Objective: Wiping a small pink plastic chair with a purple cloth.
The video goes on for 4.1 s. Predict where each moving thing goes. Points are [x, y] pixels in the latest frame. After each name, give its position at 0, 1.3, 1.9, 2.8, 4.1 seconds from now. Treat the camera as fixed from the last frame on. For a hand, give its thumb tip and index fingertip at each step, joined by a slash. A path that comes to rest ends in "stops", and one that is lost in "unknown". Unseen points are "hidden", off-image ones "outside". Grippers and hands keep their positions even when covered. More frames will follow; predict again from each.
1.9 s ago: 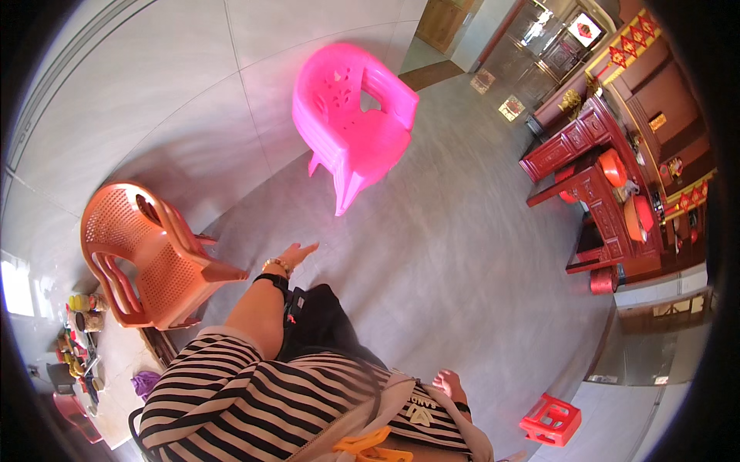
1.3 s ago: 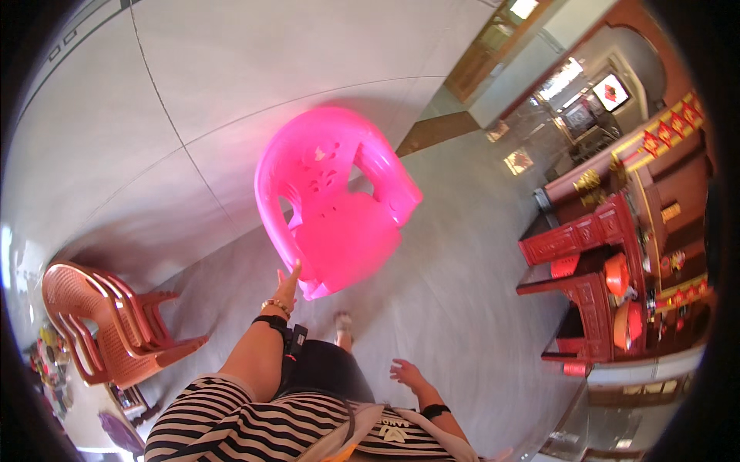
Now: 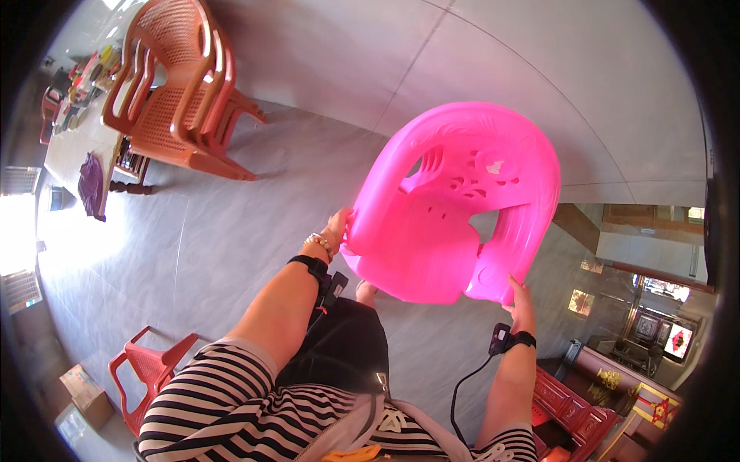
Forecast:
small pink plastic chair: [442, 210] [231, 250] [182, 269] [160, 280] [160, 280]
stack of pink plastic chairs: [435, 222] [271, 249] [222, 269] [186, 273] [186, 273]
left hand: [350, 204]/[357, 213] [171, 262]/[180, 265] [143, 266]/[150, 272] [120, 361]/[124, 362] [124, 364]/[128, 373]
right hand: [508, 273]/[512, 276] [300, 312]/[327, 307] [252, 334]/[278, 330] [221, 351]/[246, 353] [158, 347]/[164, 347]

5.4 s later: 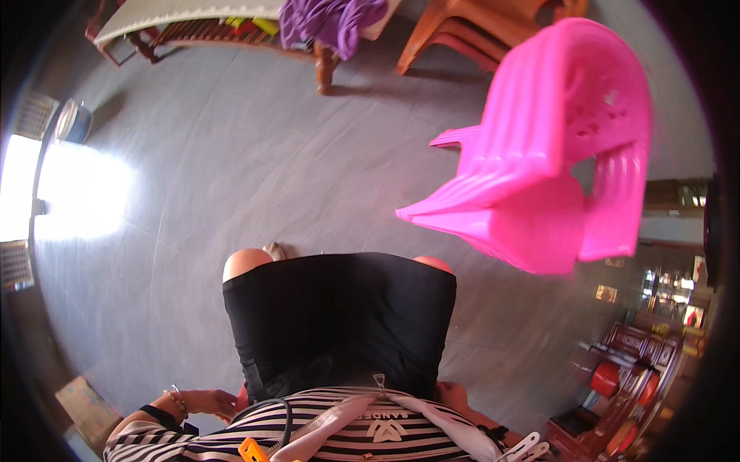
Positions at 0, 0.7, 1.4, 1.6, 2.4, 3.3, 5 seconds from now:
small pink plastic chair: [567, 173] [567, 173] [563, 162] [578, 183] [598, 231] [595, 236] [557, 207]
stack of pink plastic chairs: [526, 173] [526, 173] [541, 169] [552, 187] [564, 232] [555, 233] [585, 256]
left hand: [241, 414]/[248, 409] [413, 213]/[399, 139] [538, 160]/[488, 111] [551, 137]/[512, 103] [587, 138]/[575, 146] [557, 143]/[556, 148] unknown
right hand: [439, 371]/[437, 386] [530, 273]/[541, 254] [621, 222]/[625, 221] [619, 253]/[620, 253] [626, 304]/[616, 296] [631, 301]/[619, 292] unknown

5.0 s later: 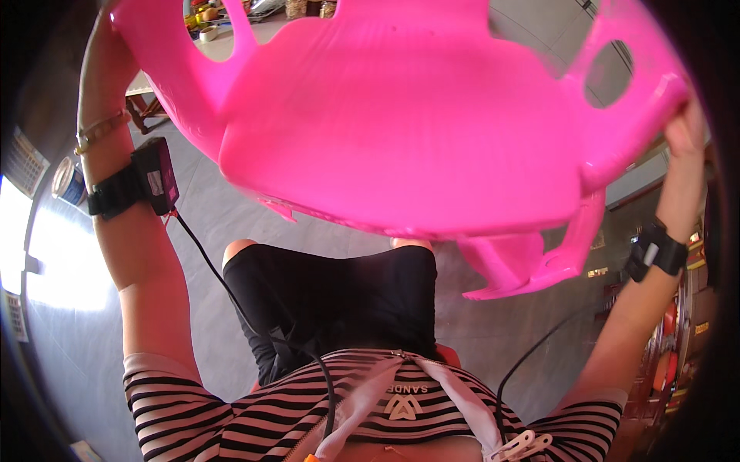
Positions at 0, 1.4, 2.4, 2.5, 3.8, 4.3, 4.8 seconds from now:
small pink plastic chair: [405, 81] [371, 121] [397, 110] [397, 110] [397, 110] [387, 138] [385, 124]
purple cloth: [296, 69] [296, 69] [338, 74] [350, 103] [411, 184] [335, 120] [341, 80]
left hand: [121, 8]/outside [290, 76]/[284, 78] outside [355, 10]/[374, 10] [406, 158]/[427, 176] [295, 131]/[295, 137] [297, 129]/[296, 133]
right hand: [645, 45]/[631, 35] [478, 156]/[472, 168] [457, 148]/[481, 132] [448, 146]/[464, 124] [437, 156]/[429, 148] [307, 125]/[312, 117] [320, 67]/[335, 65]

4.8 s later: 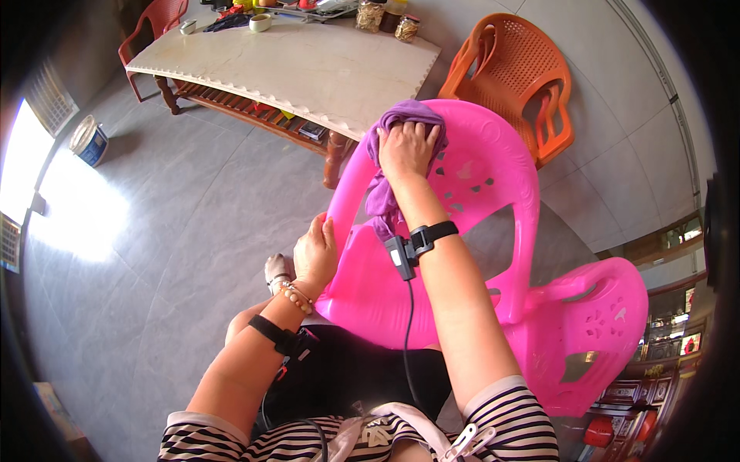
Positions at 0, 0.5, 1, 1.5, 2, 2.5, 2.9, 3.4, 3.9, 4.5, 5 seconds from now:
small pink plastic chair: [439, 225] [427, 251] [437, 244] [419, 243] [434, 261] [443, 270] [436, 272] [445, 265] [448, 259] [443, 255] [443, 256]
purple cloth: [399, 144] [358, 199] [402, 177] [417, 158] [490, 250] [498, 290] [497, 311] [523, 214] [508, 220] [503, 229] [507, 171]
left hand: [329, 217]/[327, 214] [336, 260]/[327, 245] [344, 266]/[335, 250] [343, 266]/[336, 249] [345, 265]/[335, 248] [354, 256]/[335, 240] [354, 257]/[323, 201] [350, 253]/[335, 200] stops
right hand: [376, 127]/[396, 126] [327, 214]/[351, 198] [352, 186]/[369, 173] [419, 117]/[440, 115] [533, 206]/[538, 222] [520, 284]/[533, 289] [501, 312]/[520, 311] [513, 176]/[522, 183] [525, 190]/[532, 191] [533, 214]/[534, 220] [458, 138]/[463, 141]

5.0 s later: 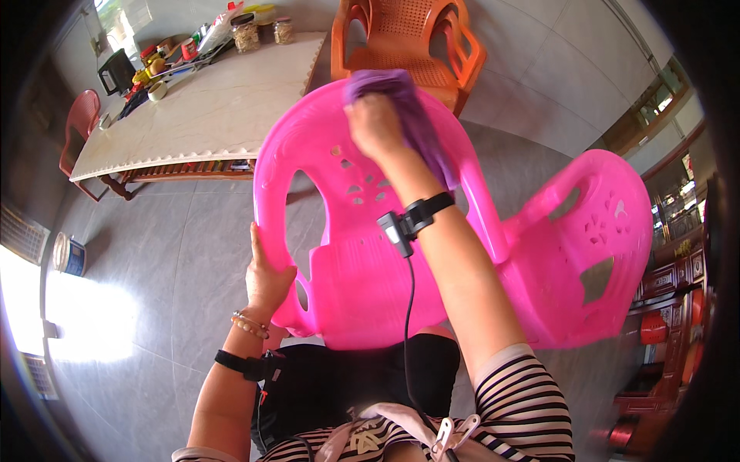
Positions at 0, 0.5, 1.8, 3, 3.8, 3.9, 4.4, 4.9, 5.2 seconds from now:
small pink plastic chair: [368, 231] [369, 226] [353, 233] [326, 240] [350, 260] [350, 260] [343, 240] [369, 224] [361, 222]
purple cloth: [402, 115] [415, 170] [417, 159] [300, 190] [280, 253] [295, 266] [343, 261] [331, 151] [373, 152]
left hand: [286, 262]/[251, 220] [288, 262]/[253, 219] [289, 264]/[253, 222] [295, 264]/[256, 222] [232, 247]/[258, 243] [230, 245]/[262, 236] [286, 239]/[254, 223] [300, 256]/[262, 221] [293, 258]/[258, 222]
right hand: [335, 111]/[344, 110] [419, 98]/[430, 97] [425, 96]/[434, 100] [283, 137]/[290, 130] [284, 280]/[279, 275] [295, 302]/[290, 298] [389, 200]/[373, 194] [283, 152]/[298, 128] [378, 100]/[403, 80]

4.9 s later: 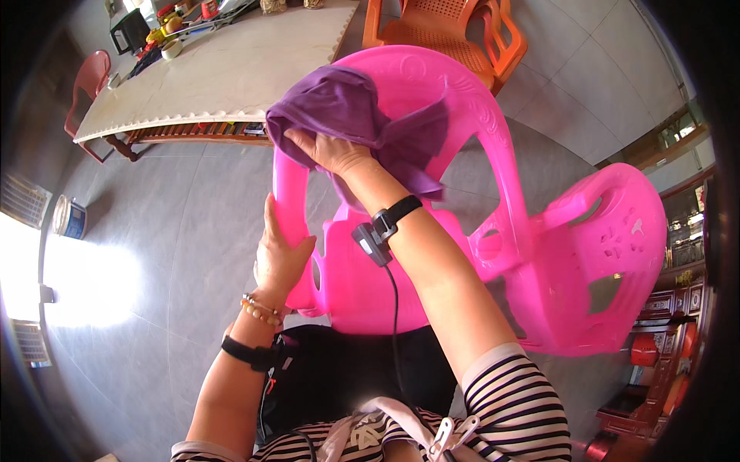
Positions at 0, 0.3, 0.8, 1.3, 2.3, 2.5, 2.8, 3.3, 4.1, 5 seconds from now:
small pink plastic chair: [393, 208] [384, 205] [391, 215] [396, 234] [394, 244] [383, 245] [397, 238] [398, 237] [398, 238] [365, 238]
purple cloth: [353, 121] [398, 128] [471, 173] [475, 249] [444, 252] [443, 265] [474, 233] [439, 254] [431, 269] [269, 190]
left hand: [308, 235]/[269, 193] [301, 237]/[264, 195] [302, 238]/[263, 194] [300, 236]/[261, 193] [302, 231]/[263, 188] [290, 233]/[250, 192] [303, 231]/[263, 188] [305, 231]/[265, 188] [307, 231]/[266, 186] [312, 267]/[268, 231]
right hand: [299, 119]/[318, 93] [410, 73]/[438, 56] [474, 142]/[502, 124] [499, 227]/[526, 212] [473, 268]/[476, 275] [479, 262]/[487, 258] [482, 222]/[498, 199] [452, 254]/[463, 239] [456, 273]/[462, 268] [257, 210]/[261, 188]

